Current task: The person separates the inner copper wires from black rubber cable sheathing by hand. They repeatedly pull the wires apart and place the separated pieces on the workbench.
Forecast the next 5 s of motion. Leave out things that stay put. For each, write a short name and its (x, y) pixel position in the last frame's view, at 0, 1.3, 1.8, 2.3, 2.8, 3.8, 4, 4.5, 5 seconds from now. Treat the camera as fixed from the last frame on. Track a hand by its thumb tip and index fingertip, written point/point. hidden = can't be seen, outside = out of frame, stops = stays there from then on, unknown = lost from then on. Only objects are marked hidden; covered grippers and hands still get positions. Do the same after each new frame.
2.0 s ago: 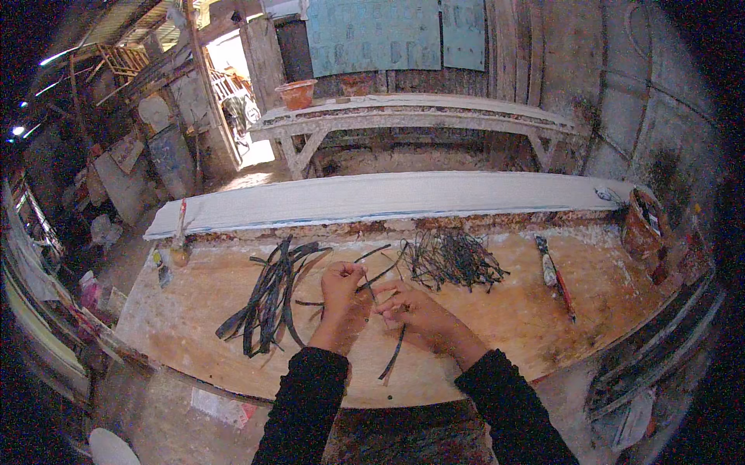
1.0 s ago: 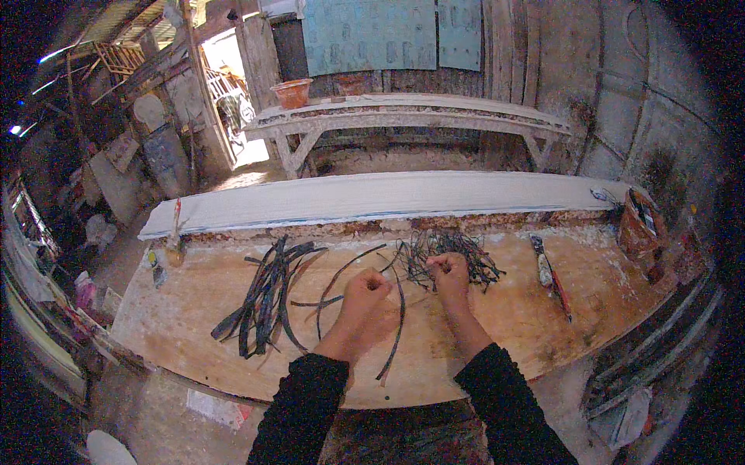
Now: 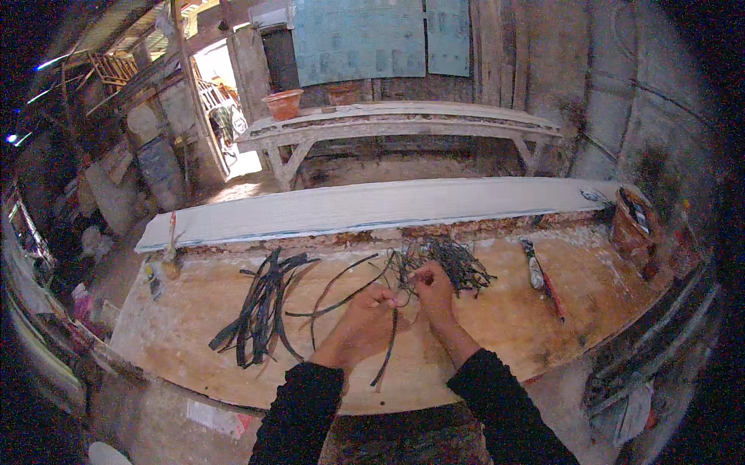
thin black wire strand: (404, 293) (373, 278) (358, 296) (431, 268) hidden hidden hidden hidden hidden
black rubber cable strip: (395, 324) (395, 324) (395, 324) (395, 324) (392, 319) (396, 282) (340, 259) (381, 271) (340, 268)
left hand: (397, 305)/(394, 305) (351, 281)/(348, 283) (336, 275)/(336, 279) (393, 319)/(387, 310) (393, 317)/(389, 309) (342, 270)/(340, 266) (324, 266)/(325, 266) (381, 296)/(370, 275) (344, 277)/(337, 255)
right hand: (409, 278)/(416, 276) (400, 281)/(399, 292) (376, 314)/(373, 314) (434, 265)/(440, 266) (402, 304)/(397, 299) (401, 278)/(399, 286) (411, 267)/(412, 283) (438, 254)/(434, 271) (461, 241)/(454, 264)

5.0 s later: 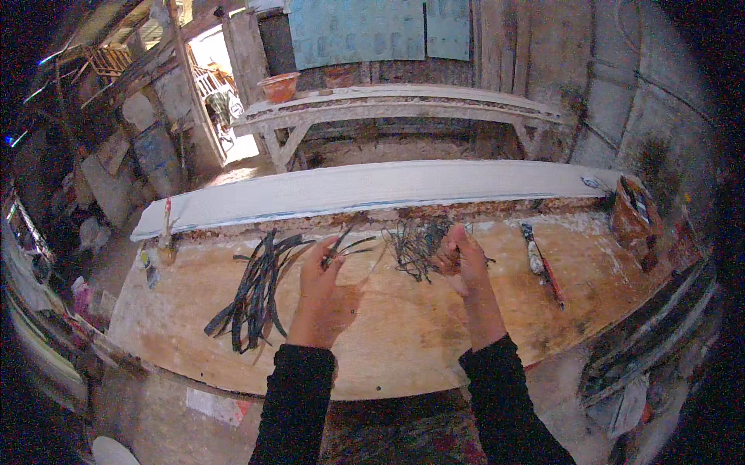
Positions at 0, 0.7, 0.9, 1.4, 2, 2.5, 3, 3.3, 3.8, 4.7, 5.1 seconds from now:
black rubber cable strip: (335, 245) (316, 274) (327, 267) (400, 315) (387, 316) (394, 266) (355, 240) (366, 240) (363, 242) (358, 245) (358, 248)
left hand: (341, 258)/(335, 236) (312, 284)/(303, 250) (315, 279)/(307, 258) (379, 308)/(385, 296) (357, 304)/(358, 301) (386, 280)/(384, 280) (377, 270)/(379, 273) (383, 276)/(387, 276) (385, 275)/(387, 277) (372, 269)/(376, 272) (367, 269)/(374, 270)
right hand: (461, 223)/(454, 246) (573, 284)/(568, 288) (553, 314)/(549, 294) (432, 297)/(428, 262) (483, 294)/(481, 313) (498, 219)/(487, 217) (391, 277)/(387, 285) (388, 280)/(383, 291) (390, 278)/(386, 289) (388, 286)/(382, 277) (386, 291)/(378, 272)

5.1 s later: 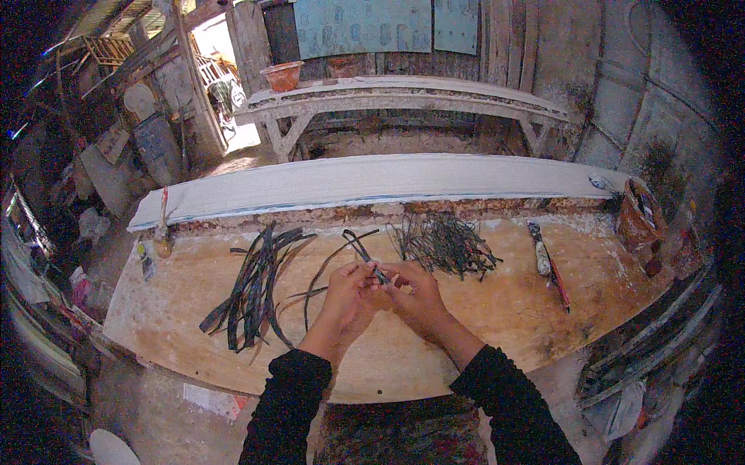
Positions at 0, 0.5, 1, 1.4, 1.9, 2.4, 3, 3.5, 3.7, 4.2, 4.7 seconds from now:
black rubber cable strip: (363, 252) (363, 250) (366, 248) (362, 251) (365, 246) (381, 246) (396, 244) (391, 275) stops
left hand: (369, 266)/(376, 266) (371, 265)/(378, 266) (379, 268)/(384, 270) (382, 270)/(385, 274) (381, 269)/(378, 275) (384, 274)/(382, 273) (384, 275)/(382, 277) (390, 280)/(389, 273) stops
right hand: (389, 290)/(380, 270) (385, 289)/(383, 273) (388, 286)/(387, 275) (398, 272)/(396, 271) (388, 281)/(388, 281) (393, 274)/(394, 275) (395, 286)/(394, 282) (395, 281)/(394, 276) (395, 277)/(395, 275) stops

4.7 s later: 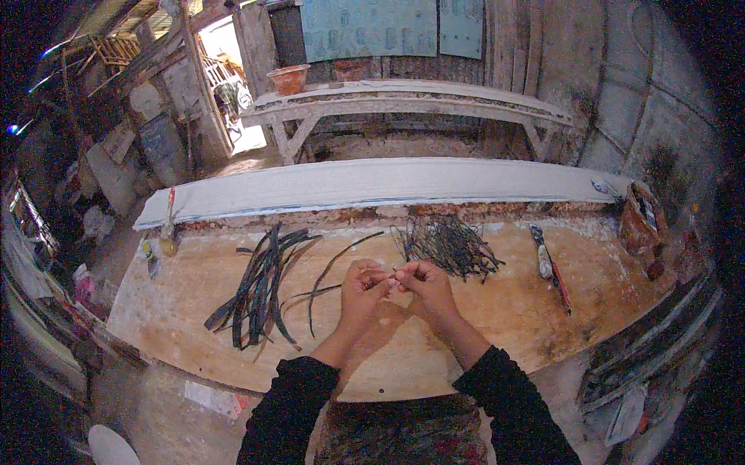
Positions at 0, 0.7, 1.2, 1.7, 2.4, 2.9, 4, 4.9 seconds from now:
black rubber cable strip: (393, 273) (391, 279) (393, 278) (389, 286) (390, 282) (396, 284) (390, 300) (402, 283)
left hand: (390, 281)/(378, 267) (389, 283)/(381, 259) (389, 280)/(384, 264) (392, 281)/(391, 278) (390, 282)/(389, 274) (394, 280)/(393, 274) (375, 273)/(374, 275) (403, 288)/(401, 274)

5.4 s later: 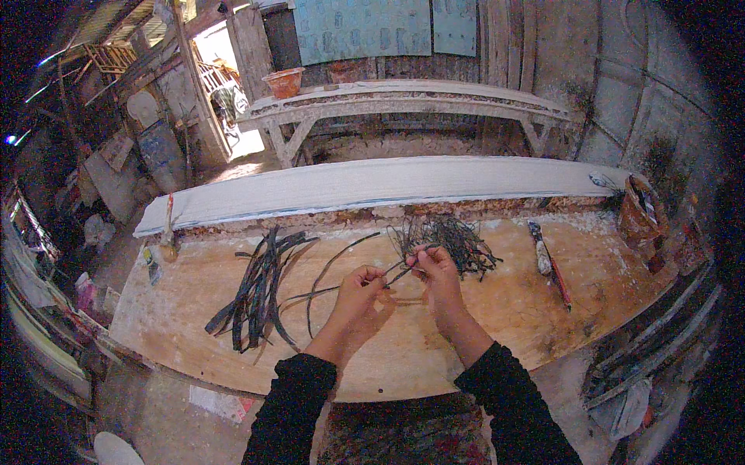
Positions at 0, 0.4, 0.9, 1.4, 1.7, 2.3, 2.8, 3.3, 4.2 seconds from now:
black rubber cable strip: (396, 272) (392, 270) (404, 271) (400, 268) (374, 272) (389, 273) (400, 273) (362, 284) (415, 280)
left hand: (387, 279)/(385, 278) (377, 274)/(375, 280) (393, 286)/(391, 289) (382, 277)/(378, 280) (357, 265)/(355, 265) (379, 277)/(376, 278) (388, 287)/(381, 290) (355, 266)/(354, 269) (407, 307)/(402, 304)
right hand: (419, 252)/(418, 253) (415, 264)/(406, 253) (416, 267)/(418, 256) (420, 258)/(421, 252) (393, 288)/(392, 280) (397, 280)/(402, 277) (415, 256)/(415, 251) (370, 314)/(369, 314) (425, 253)/(426, 248)

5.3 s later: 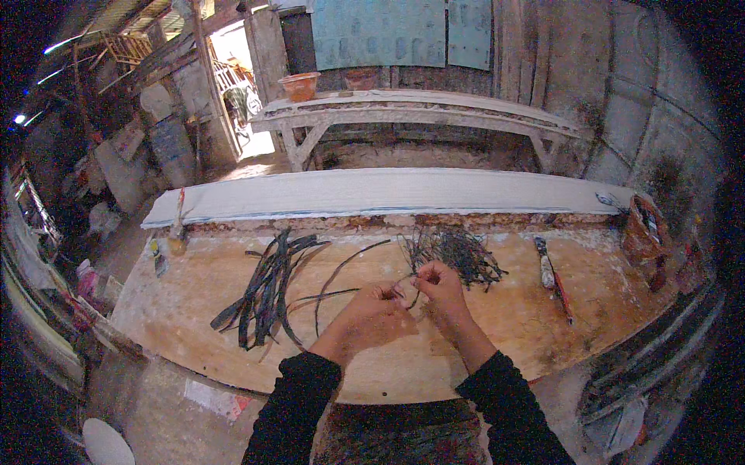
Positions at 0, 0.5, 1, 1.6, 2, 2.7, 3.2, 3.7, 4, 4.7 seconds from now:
black rubber cable strip: (411, 285) (412, 286) (373, 298) (385, 293) (405, 285) (397, 274) (377, 291) (415, 292) (419, 292) (372, 286)
left hand: (408, 307)/(404, 305) (402, 299)/(395, 302) (366, 271)/(359, 274) (378, 279)/(372, 279) (400, 300)/(398, 301) (380, 277)/(375, 281) (371, 272)/(369, 275) (408, 302)/(409, 303) (415, 311)/(415, 311) (366, 267)/(361, 270)
right hand: (413, 282)/(418, 277) (420, 271)/(422, 260) (386, 316)/(379, 309) (388, 318)/(393, 312) (407, 287)/(414, 285) (415, 275)/(417, 271) (385, 315)/(385, 311) (418, 277)/(420, 275) (420, 271)/(419, 265) (383, 310)/(382, 308)

